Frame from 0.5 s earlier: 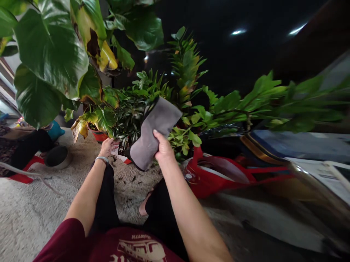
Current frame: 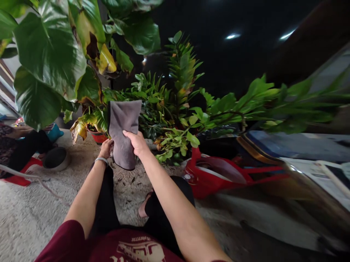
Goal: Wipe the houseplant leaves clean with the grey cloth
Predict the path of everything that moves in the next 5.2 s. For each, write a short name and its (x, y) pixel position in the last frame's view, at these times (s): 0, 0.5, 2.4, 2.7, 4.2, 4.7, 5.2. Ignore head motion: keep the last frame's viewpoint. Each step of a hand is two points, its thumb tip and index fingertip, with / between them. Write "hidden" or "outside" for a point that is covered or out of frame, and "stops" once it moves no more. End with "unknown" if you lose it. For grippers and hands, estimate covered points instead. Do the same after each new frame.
grey cloth: (124, 133) (121, 133) (124, 174) (120, 142) (128, 158) (132, 169) (130, 183)
right hand: (123, 133)/(124, 132) (120, 135)/(120, 133) (119, 162)/(121, 161) (119, 141)/(121, 140) (125, 150)/(126, 149) (127, 158)/(128, 157) (127, 163)/(129, 164)

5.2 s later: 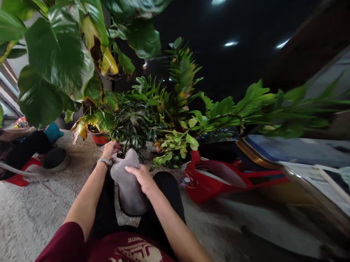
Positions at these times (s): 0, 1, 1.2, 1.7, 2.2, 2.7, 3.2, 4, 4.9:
grey cloth: (130, 183) (143, 147) (138, 169) (130, 174) (122, 167) (125, 152) (114, 146) (116, 139) (127, 131)
left hand: (118, 140)/(117, 143) (118, 141)/(117, 143) (117, 140)/(116, 144) (116, 140)/(115, 144) (105, 142)/(105, 143) (117, 155)/(115, 150) (114, 144)/(107, 137) (118, 139)/(114, 129) (129, 133)/(125, 120)
right hand: (127, 163)/(129, 164) (149, 137)/(149, 137) (139, 157)/(138, 155) (123, 163)/(125, 162) (118, 155)/(119, 155) (119, 162)/(120, 150) (145, 142)/(148, 141) (144, 147)/(144, 145) (144, 148)/(144, 145)

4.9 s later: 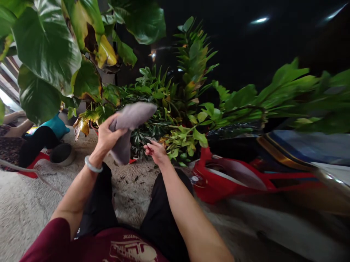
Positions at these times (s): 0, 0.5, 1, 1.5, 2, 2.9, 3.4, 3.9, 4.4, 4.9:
grey cloth: (125, 127) (148, 134) (143, 137) (141, 143) (142, 151) (116, 133) (112, 123) (108, 120) (110, 119) (118, 132)
left hand: (127, 130)/(123, 116) (144, 136)/(153, 123) (139, 140)/(146, 127) (138, 145)/(146, 134) (139, 153)/(146, 143) (114, 136)/(112, 126) (111, 127)/(107, 117) (106, 123)/(101, 115) (105, 123)/(101, 114) (113, 133)/(111, 123)

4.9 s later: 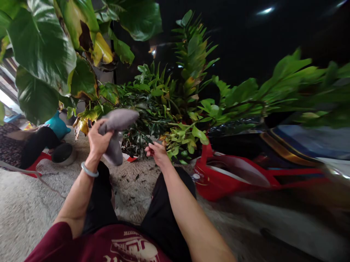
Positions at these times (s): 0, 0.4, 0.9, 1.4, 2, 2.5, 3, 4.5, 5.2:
grey cloth: (116, 131) (122, 147) (136, 146) (140, 149) (136, 150) (133, 151) (118, 156) (116, 136) (120, 157)
left hand: (111, 132)/(109, 122) (122, 143)/(123, 133) (137, 141)/(138, 131) (138, 146)/(144, 135) (138, 147)/(143, 137) (131, 148)/(135, 138) (116, 150)/(117, 142) (115, 135)/(111, 128) (119, 150)/(117, 144)

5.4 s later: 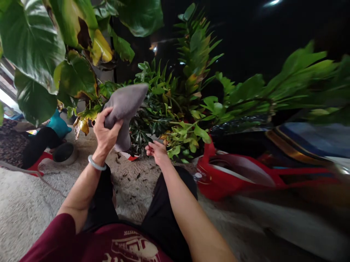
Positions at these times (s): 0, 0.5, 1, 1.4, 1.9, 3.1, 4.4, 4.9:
grey cloth: (122, 113) (144, 127) (138, 140) (137, 150) (121, 151) (125, 155) (136, 142) (124, 151)
left hand: (121, 123)/(117, 112) (142, 128)/(147, 116) (136, 139)/(141, 128) (136, 147)/(142, 139) (120, 147)/(121, 139) (124, 149)/(123, 144) (133, 141)/(136, 133) (122, 148)/(124, 140)

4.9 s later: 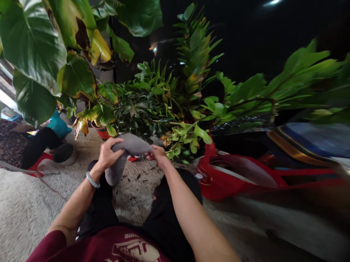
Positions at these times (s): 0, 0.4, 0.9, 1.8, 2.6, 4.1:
grey cloth: (124, 152) (117, 157) (119, 145) (131, 134) (145, 132) (111, 130)
left hand: (122, 149)/(123, 141) (116, 151)/(117, 145) (117, 144)/(116, 138) (125, 135)/(132, 128) (143, 133)/(151, 125) (108, 133)/(107, 125)

